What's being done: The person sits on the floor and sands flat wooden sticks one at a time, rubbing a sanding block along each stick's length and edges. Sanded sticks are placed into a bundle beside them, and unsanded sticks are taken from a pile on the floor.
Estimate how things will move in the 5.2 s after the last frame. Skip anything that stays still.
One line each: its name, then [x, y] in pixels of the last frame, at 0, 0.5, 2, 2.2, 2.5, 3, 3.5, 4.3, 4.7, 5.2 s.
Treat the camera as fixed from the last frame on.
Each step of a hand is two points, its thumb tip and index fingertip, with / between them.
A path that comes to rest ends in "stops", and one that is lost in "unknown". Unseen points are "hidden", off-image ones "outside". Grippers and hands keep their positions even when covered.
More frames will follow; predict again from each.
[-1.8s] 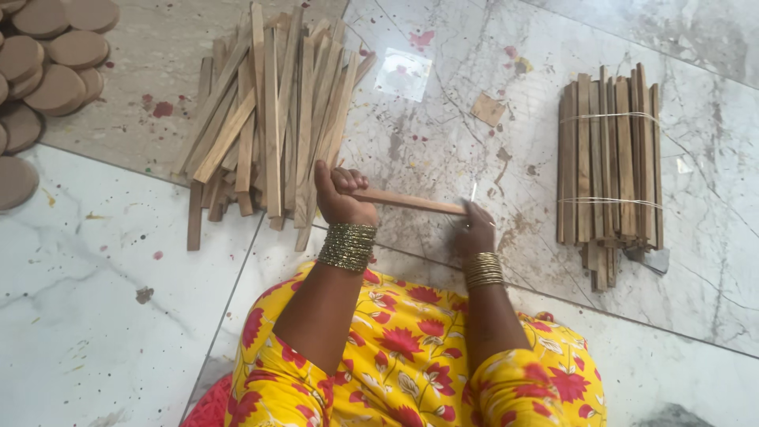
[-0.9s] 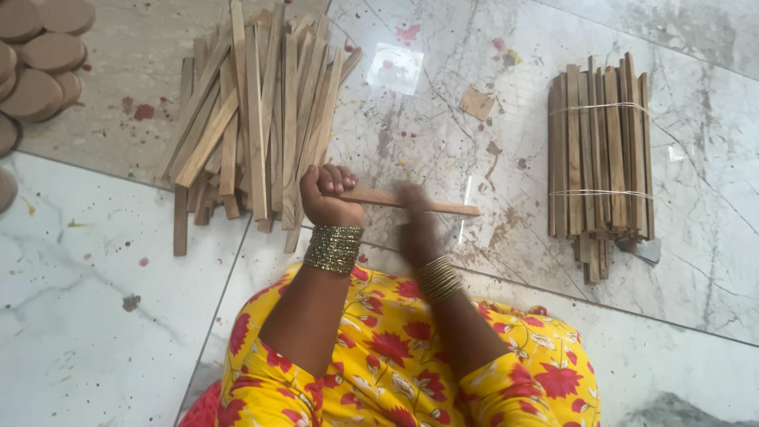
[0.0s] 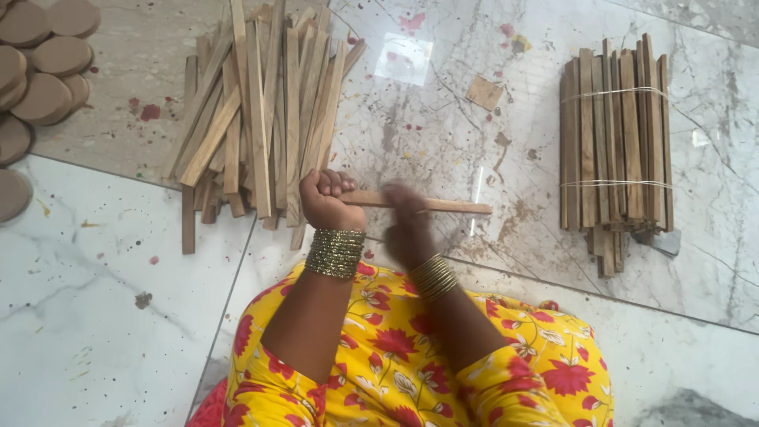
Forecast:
flat wooden stick: [409, 202] [405, 197] [397, 200] [395, 197] [400, 193] [398, 194] [396, 192] [400, 188] stops
dark grey folded sandpaper: [396, 195] [387, 188] [361, 184] [441, 199] [442, 192] [480, 200] [383, 183] [423, 182] [395, 177] [481, 201]
left hand: [313, 170]/[320, 191] [315, 170]/[324, 187] [292, 169]/[309, 181] [287, 168]/[304, 181] [287, 159]/[314, 177] [296, 162]/[312, 176] [291, 165]/[311, 176] [309, 158]/[310, 159] [311, 148]/[315, 152] [314, 152]/[321, 154]
right hand: [405, 228]/[389, 195] [403, 227]/[386, 189] [367, 228]/[365, 190] [435, 212]/[433, 189] [447, 213]/[440, 179] [474, 212]/[471, 188] [397, 220]/[376, 187] [433, 206]/[413, 176] [412, 224]/[390, 187] [474, 216]/[477, 184]

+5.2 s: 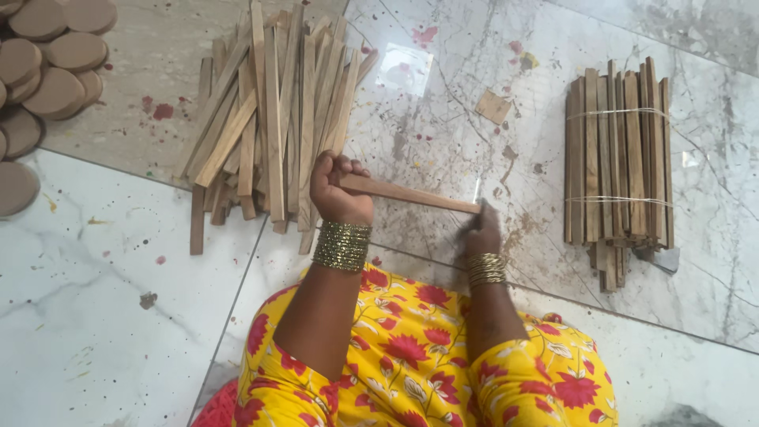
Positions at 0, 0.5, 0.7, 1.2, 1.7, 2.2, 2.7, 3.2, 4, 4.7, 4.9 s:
flat wooden stick: [412, 195] [416, 193] [419, 194] [423, 193] [423, 196] [420, 191] [421, 194] [442, 187] [368, 157] [366, 186] [369, 188]
dark grey folded sandpaper: [484, 212] [454, 193] [481, 207] [452, 189] [400, 185] [467, 192] [484, 199] [405, 170] [498, 182] [420, 197] [455, 208]
left hand: [324, 157]/[331, 160] [348, 164]/[343, 155] [358, 165]/[357, 147] [359, 167]/[358, 141] [341, 162]/[343, 146] [317, 160]/[332, 155] [325, 159]/[344, 164] [366, 159]/[383, 141] [305, 134]/[313, 138] [359, 164]/[364, 180] [358, 163]/[359, 181]
right hand: [476, 226]/[480, 195] [453, 217]/[445, 185] [477, 217]/[478, 186] [459, 219]/[447, 179] [410, 231]/[397, 194] [456, 220]/[465, 182] [481, 218]/[480, 185] [416, 203]/[409, 175] [510, 183]/[517, 170] [421, 219]/[419, 186] [446, 217]/[448, 193]

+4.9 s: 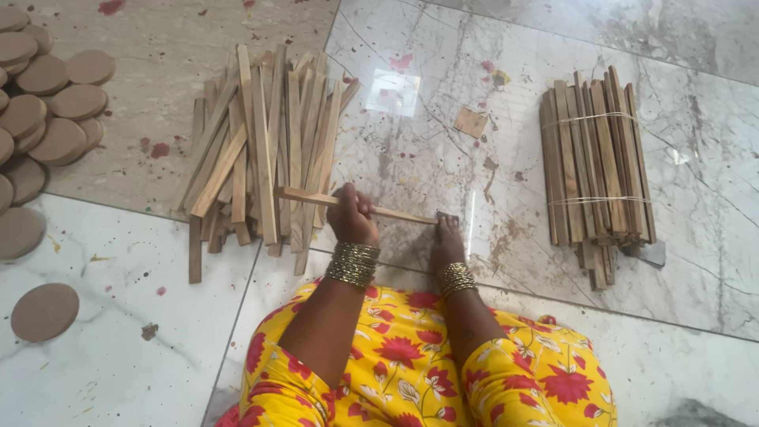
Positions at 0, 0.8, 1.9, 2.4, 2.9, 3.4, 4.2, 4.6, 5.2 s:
flat wooden stick: [359, 208] [347, 207] [340, 208] [344, 206] [357, 208] [337, 196] [358, 203] [364, 202] [370, 201]
dark grey folded sandpaper: [446, 221] [428, 214] [422, 212] [440, 214] [435, 214] [438, 214] [379, 207] [446, 220] [462, 219]
left hand: [347, 184]/[349, 202] [343, 188]/[347, 200] [330, 186]/[334, 197] [337, 192]/[333, 192] [355, 196]/[355, 198] [295, 177]/[306, 181] [278, 177]/[290, 174] [280, 180]/[296, 172] [286, 181]/[306, 176]
right hand: [439, 230]/[438, 207] [420, 228]/[421, 203] [423, 230]/[419, 203] [428, 228]/[430, 202] [430, 233]/[430, 204] [427, 221]/[431, 203] [397, 245]/[381, 213] [431, 241]/[440, 213] [447, 234]/[461, 208]

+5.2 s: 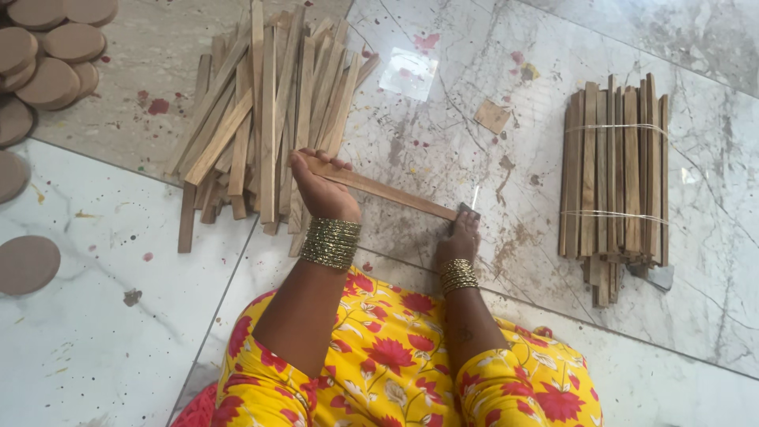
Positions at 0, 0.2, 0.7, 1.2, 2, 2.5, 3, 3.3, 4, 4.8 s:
dark grey folded sandpaper: [466, 216] [403, 194] [451, 205] [467, 216] [393, 192] [425, 193] [454, 204] [422, 191] [468, 212] [407, 193]
left hand: [290, 156]/[311, 153] [276, 163]/[314, 161] [282, 157]/[323, 166] [274, 156]/[313, 166] [266, 160]/[305, 166] [268, 158]/[309, 165] [272, 157]/[305, 159] [271, 159]/[303, 163] [293, 159]/[303, 164] [277, 161]/[303, 173]
right hand: [449, 228]/[467, 204] [410, 235]/[404, 196] [444, 231]/[449, 195] [456, 228]/[467, 200] [401, 236]/[392, 198] [432, 230]/[421, 191] [450, 224]/[451, 195] [428, 230]/[418, 194] [461, 217]/[469, 192] [413, 222]/[409, 196]

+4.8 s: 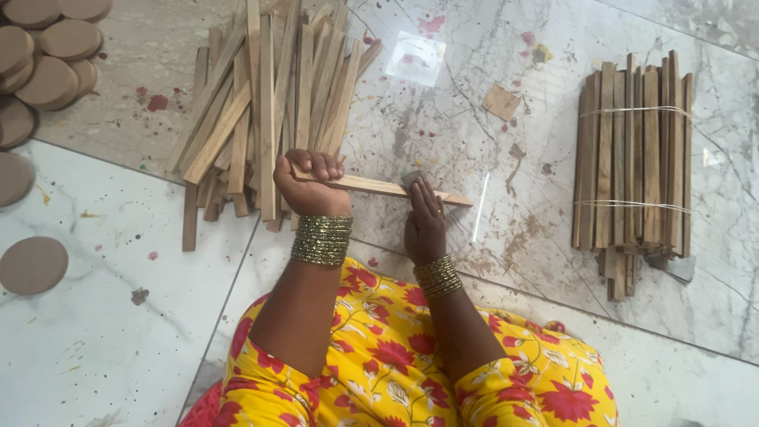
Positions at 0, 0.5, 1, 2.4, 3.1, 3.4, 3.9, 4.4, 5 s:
flat wooden stick: [381, 187] [375, 181] [375, 178] [372, 184] [373, 187] [374, 184] [370, 177] [352, 178] [366, 205]
dark grey folded sandpaper: [414, 184] [421, 184] [459, 191] [391, 184] [419, 186] [475, 211] [435, 216] [463, 227] [483, 225]
left hand: [278, 155]/[305, 167] [259, 153]/[295, 160] [262, 143]/[292, 153] [257, 144]/[288, 163] [270, 145]/[288, 162] [258, 140]/[290, 158] [244, 138]/[276, 139] [246, 139]/[254, 141] [265, 173]/[275, 181]
right hand: [421, 214]/[416, 187] [425, 221]/[420, 187] [456, 217]/[454, 182] [406, 225]/[391, 191] [434, 220]/[417, 185] [458, 209]/[463, 193] [421, 223]/[442, 200] [436, 242]/[450, 224] [467, 233]/[481, 215]

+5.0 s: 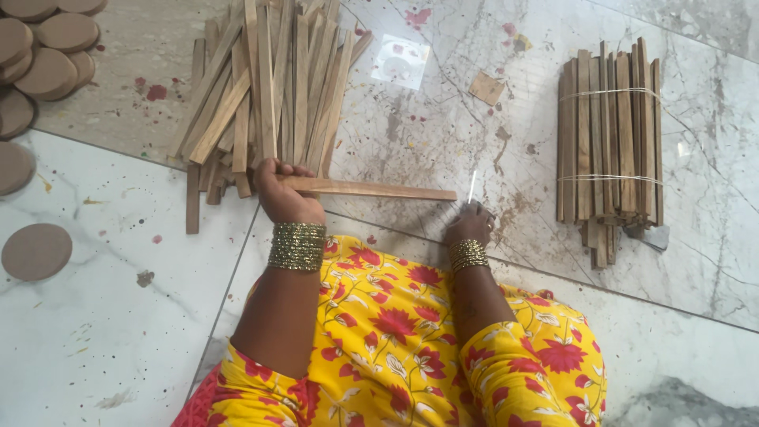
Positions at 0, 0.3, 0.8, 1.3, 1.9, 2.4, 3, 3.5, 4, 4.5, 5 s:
flat wooden stick: [362, 189] [369, 192] [362, 191] [359, 190] [357, 186] [363, 182] [362, 184] [357, 184] [360, 184] [373, 182] [392, 178]
dark grey folded sandpaper: [473, 210] [477, 209] [463, 206] [412, 194] [450, 196] [459, 191] [460, 188] [465, 194] [415, 189] [349, 173] [468, 193]
left hand: [264, 159]/[273, 166] [272, 157]/[283, 168] [252, 142]/[265, 161] [239, 147]/[254, 163] [243, 149]/[262, 163] [250, 141]/[271, 165] [244, 145]/[264, 165] [230, 148]/[257, 166] [256, 157]/[269, 164] [278, 163]/[292, 155] [320, 155]/[335, 147]
right hand: [458, 218]/[471, 200] [463, 215]/[475, 196] [445, 208]/[448, 186] [426, 215]/[414, 181] [437, 203]/[443, 178] [456, 198]/[456, 172] [454, 191]/[460, 172] [456, 199]/[456, 177] [416, 207]/[405, 181] [371, 217]/[353, 180] [455, 207]/[467, 174]

